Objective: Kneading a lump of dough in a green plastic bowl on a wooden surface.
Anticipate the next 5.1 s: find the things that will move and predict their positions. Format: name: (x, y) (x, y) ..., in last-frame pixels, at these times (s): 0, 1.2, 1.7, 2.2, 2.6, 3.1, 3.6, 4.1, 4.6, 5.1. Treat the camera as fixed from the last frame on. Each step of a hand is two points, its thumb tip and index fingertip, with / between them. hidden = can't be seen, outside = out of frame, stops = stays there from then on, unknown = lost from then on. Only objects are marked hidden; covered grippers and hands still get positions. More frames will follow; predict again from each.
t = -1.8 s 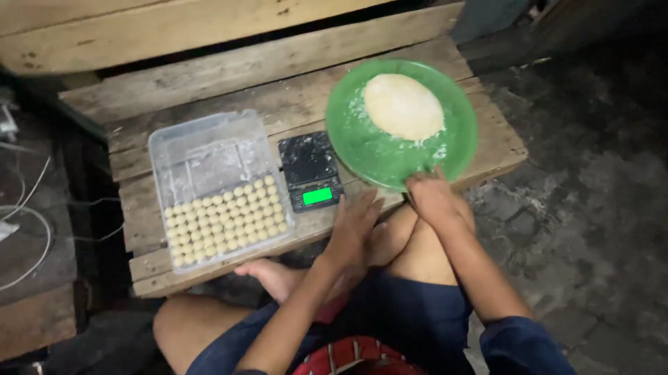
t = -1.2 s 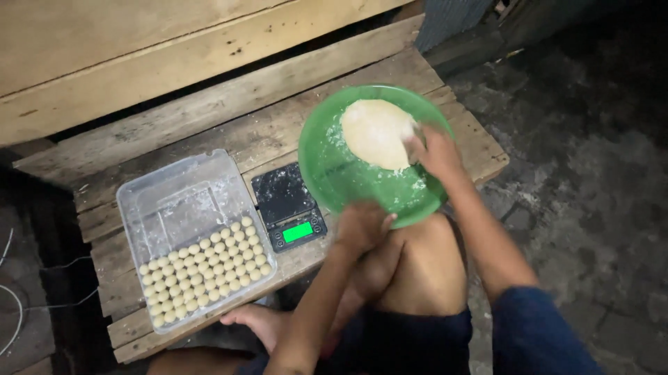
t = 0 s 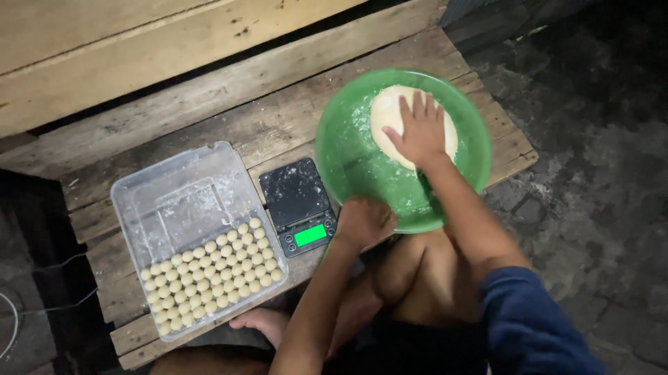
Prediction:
left hand: (396, 217)/(381, 222) (410, 237)/(393, 210) (408, 233)/(390, 207) (404, 208)/(385, 197) (403, 206)/(384, 196) (411, 236)/(388, 199) stops
right hand: (383, 131)/(402, 100) (376, 100)/(409, 85) (404, 173)/(407, 138) (404, 139)/(406, 136) (421, 126)/(420, 118) (385, 121)/(408, 110) (388, 111)/(397, 91) (407, 120)/(411, 121) (410, 127)/(417, 117) (454, 112)/(454, 99)

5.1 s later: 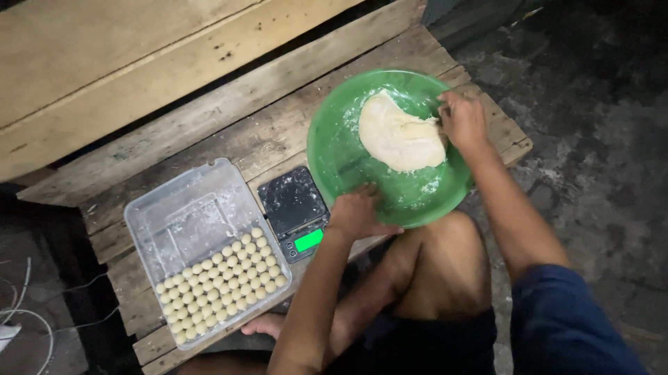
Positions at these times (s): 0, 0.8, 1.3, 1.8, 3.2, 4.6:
right hand: (443, 109)/(441, 96) (448, 150)/(448, 139) (390, 93)/(413, 96) (355, 135)/(357, 130) (355, 117)/(366, 122) (406, 105)/(411, 87)

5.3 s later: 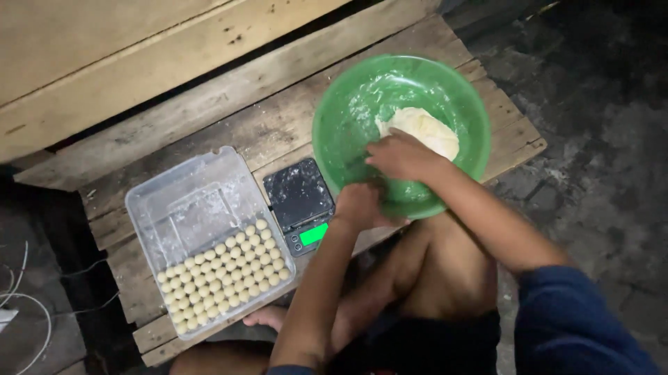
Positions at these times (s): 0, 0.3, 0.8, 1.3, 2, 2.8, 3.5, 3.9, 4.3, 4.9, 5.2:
large lump of dough: (420, 134) (409, 136) (419, 151) (414, 155) (407, 154) (396, 152) (380, 151) (375, 147) (379, 123) (383, 127) (389, 135)
left hand: (404, 226)/(381, 197) (407, 227)/(382, 192) (403, 227)/(383, 195) (406, 226)/(387, 195) (404, 225)/(387, 194) (393, 220)/(392, 201) (398, 216)/(391, 209) (397, 213)/(392, 207) (400, 217)/(393, 210) (401, 219)/(386, 211) (405, 220)/(394, 208)
right hand: (368, 163)/(368, 153) (419, 123)/(424, 115) (389, 164)/(392, 149) (430, 117)/(444, 92) (418, 133)/(435, 128) (401, 153)/(422, 133) (402, 160)/(399, 125) (368, 181)/(344, 149) (364, 73)/(380, 82) (333, 131)/(344, 101) (355, 157)/(356, 148)

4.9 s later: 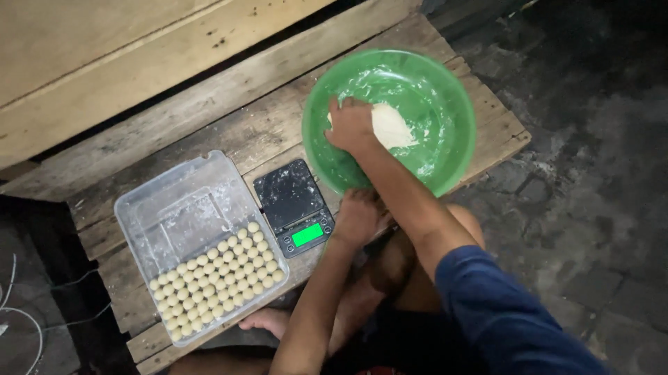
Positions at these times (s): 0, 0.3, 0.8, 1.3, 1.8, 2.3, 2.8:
left hand: (395, 215)/(380, 208) (398, 216)/(387, 204) (402, 214)/(389, 205) (399, 213)/(386, 203) (398, 212)/(386, 202) (377, 295)/(372, 299) (187, 336)/(184, 363)
right hand: (325, 130)/(335, 101) (348, 155)/(348, 146) (330, 113)/(339, 88) (352, 149)/(350, 135) (387, 118)/(388, 107) (410, 177)/(423, 161) (408, 162)/(420, 152)

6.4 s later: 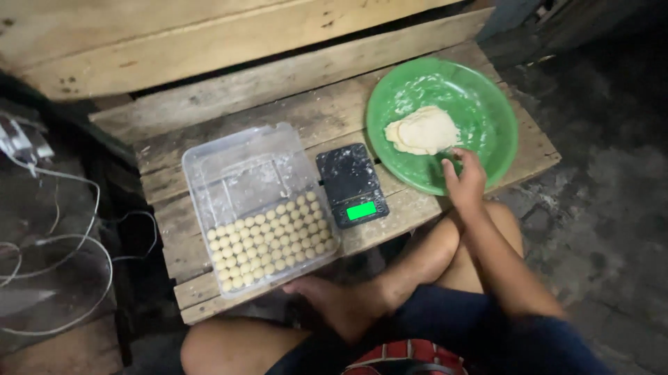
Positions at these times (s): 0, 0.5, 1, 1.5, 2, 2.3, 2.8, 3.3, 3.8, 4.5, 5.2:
small plastic bag of flour: hidden (403, 214) (416, 208) (402, 206) (421, 208) (418, 209) (419, 207) (407, 204) (403, 203) (415, 209) (419, 210)
right hand: (445, 161)/(454, 151) (432, 204)/(423, 199) (413, 220)/(414, 221) (394, 215)/(396, 214) (434, 167)/(431, 161) (466, 102)/(472, 106) (467, 113)/(462, 84) (398, 206)/(396, 211) (403, 215)/(400, 209) (473, 93)/(477, 99) (499, 118)/(499, 116)

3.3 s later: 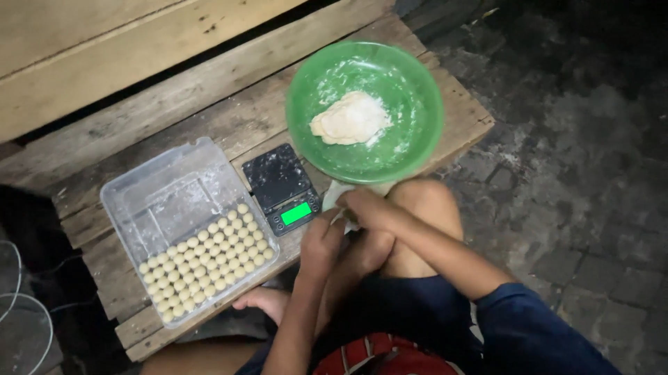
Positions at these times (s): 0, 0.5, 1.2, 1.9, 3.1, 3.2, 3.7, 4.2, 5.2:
small plastic bag of flour: (341, 201) (337, 201) (344, 206) (345, 207) (341, 205) (341, 208) (345, 214) (336, 221) hidden
left hand: (344, 225)/(340, 220) (339, 222)/(336, 219) (334, 216)/(328, 209) (337, 217)/(336, 220) (336, 221)/(336, 221) (336, 220)/(337, 221) (333, 219)/(333, 222) (323, 236)/(325, 238) unknown
right hand: (337, 203)/(338, 207) (344, 210)/(342, 205) (376, 79)/(379, 85) (407, 101)/(407, 99) (343, 212)/(345, 212) (344, 212)/(337, 209) (368, 157)/(368, 151) (364, 151)/(369, 155) (370, 159)/(370, 150)

